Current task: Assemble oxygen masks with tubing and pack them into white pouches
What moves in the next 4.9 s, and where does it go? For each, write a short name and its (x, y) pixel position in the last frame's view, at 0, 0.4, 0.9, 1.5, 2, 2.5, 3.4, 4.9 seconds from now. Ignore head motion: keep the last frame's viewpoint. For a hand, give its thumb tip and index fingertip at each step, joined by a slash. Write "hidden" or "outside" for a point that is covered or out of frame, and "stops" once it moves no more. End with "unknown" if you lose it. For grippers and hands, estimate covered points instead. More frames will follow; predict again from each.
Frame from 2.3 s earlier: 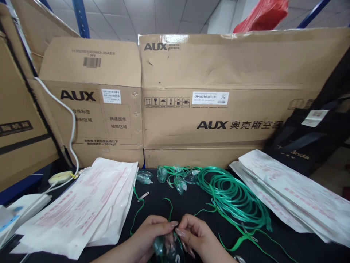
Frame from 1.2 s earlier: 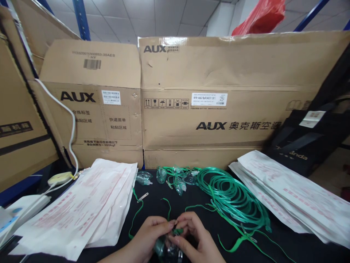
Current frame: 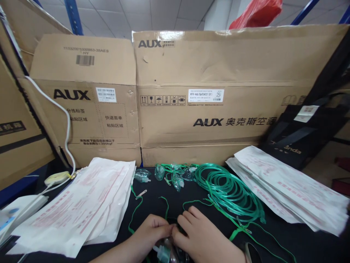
clear oxygen mask with green strap: (171, 251) (169, 248) (168, 244) (171, 225) (170, 216) (183, 216) (181, 217) (182, 245)
left hand: (177, 225)/(173, 242) (178, 223)/(176, 241) (173, 219)/(172, 237) (165, 206)/(165, 212) (162, 202)/(165, 206) (173, 234)/(174, 209) (174, 225)/(176, 228) (178, 224)/(177, 238)
right hand: (180, 238)/(177, 234) (182, 238)/(179, 243) (192, 221)/(186, 223) (200, 211)/(209, 221) (256, 163)/(251, 158) (213, 180)/(211, 178) (200, 190)/(196, 205) (179, 221)/(183, 208)

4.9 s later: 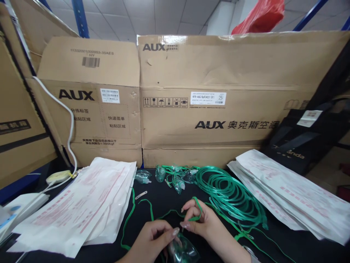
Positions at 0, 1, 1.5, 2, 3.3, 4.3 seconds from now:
clear oxygen mask with green strap: (182, 248) (182, 247) (177, 250) (176, 250) (181, 249) (179, 234)
left hand: (179, 227)/(178, 241) (179, 226)/(175, 239) (176, 225)/(171, 239) (176, 225)/(171, 239) (177, 225)/(174, 239) (173, 217)/(177, 231)
right hand: (180, 224)/(184, 210) (180, 225)/(185, 220) (180, 225)/(184, 223) (187, 228)/(182, 232) (181, 229)/(192, 221) (188, 215)/(191, 203)

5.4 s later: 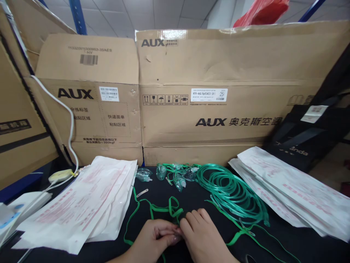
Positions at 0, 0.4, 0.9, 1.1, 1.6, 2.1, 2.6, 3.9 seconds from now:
clear oxygen mask with green strap: (178, 232) (178, 225) (161, 193) (156, 186) (186, 224) (193, 237) (214, 197) (170, 208)
left hand: (183, 239)/(185, 234) (179, 231)/(183, 226) (158, 200)/(160, 194) (154, 195)/(155, 188) (172, 223)/(173, 214) (182, 253)/(184, 234) (171, 213)/(169, 228) (172, 219)/(176, 210)
right hand: (183, 226)/(184, 234) (185, 228)/(184, 239) (195, 235)/(196, 252) unknown

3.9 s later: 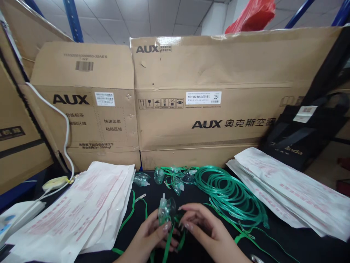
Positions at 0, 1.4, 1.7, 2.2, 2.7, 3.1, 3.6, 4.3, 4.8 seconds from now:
clear oxygen mask with green strap: (167, 213) (168, 216) (173, 230) (174, 226) (174, 221) (170, 224) (165, 224) (167, 228) (168, 223)
coil of green oxygen tubing: hidden (228, 194) (227, 194) (223, 189) (227, 189) (189, 204) stops
left hand: (169, 224)/(174, 214) (174, 231)/(171, 206) (175, 247)/(174, 216) (170, 227)/(169, 204) (169, 221)/(169, 218) (164, 214)/(166, 221) (161, 210)/(164, 216) (163, 212)/(162, 222) (159, 208)/(164, 207)
right hand: (186, 223)/(180, 209) (198, 201)/(195, 200) (205, 192)/(204, 187) (215, 178)/(214, 183) (228, 172)/(225, 179) (193, 218)/(199, 227) (191, 223)/(196, 233) (193, 231)/(203, 237) (192, 222)/(196, 229)

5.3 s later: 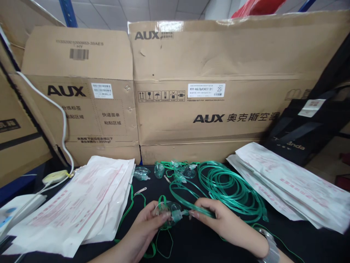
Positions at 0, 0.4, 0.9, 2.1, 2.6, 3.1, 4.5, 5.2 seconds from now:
clear oxygen mask with green strap: (168, 215) (165, 219) (164, 220) (189, 205) (176, 193) (182, 191) (197, 174) (198, 175)
coil of green oxygen tubing: (191, 199) (188, 202) (187, 205) (200, 214) (182, 214) (185, 220) (197, 194) (199, 197)
white pouch with red print: (71, 202) (71, 202) (71, 202) (71, 202) (71, 202) (71, 202) (123, 183) (125, 183)
left hand: (168, 212)/(167, 210) (176, 231)/(165, 219) (176, 230)/(169, 217) (169, 184)/(182, 188) (161, 194)/(163, 191) (161, 195)/(168, 193) (111, 197)/(120, 184) (144, 199)/(151, 201)
right hand: (192, 213)/(195, 220) (188, 221)/(192, 231) (187, 223)/(189, 234) (221, 181)/(212, 187) (199, 193)/(195, 178) (196, 195)/(192, 200) (206, 185)/(205, 188) (209, 185)/(209, 191)

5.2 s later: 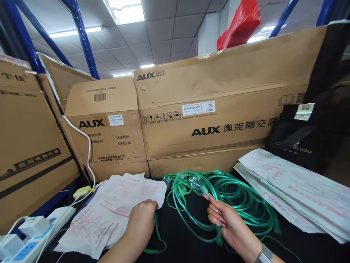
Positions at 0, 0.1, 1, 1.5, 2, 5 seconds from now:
clear oxygen mask with green strap: (197, 186) (198, 185) (199, 188) (198, 188) (201, 189) (175, 207)
coil of green oxygen tubing: (197, 206) (196, 206) (195, 208) (194, 211) (195, 210) (181, 221)
white pouch with red print: (134, 194) (135, 193) (151, 199) (151, 196) (143, 197) (135, 201)
left hand: (151, 209)/(158, 212) (152, 213)/(157, 215) (155, 238)/(167, 232) (160, 228)/(165, 232) (162, 217)/(158, 232) (165, 228)/(172, 229)
right hand: (207, 195)/(209, 200) (207, 195)/(208, 200) (207, 196)/(205, 195) (206, 198)/(206, 201) (208, 195)/(206, 195) (191, 215)/(187, 194)

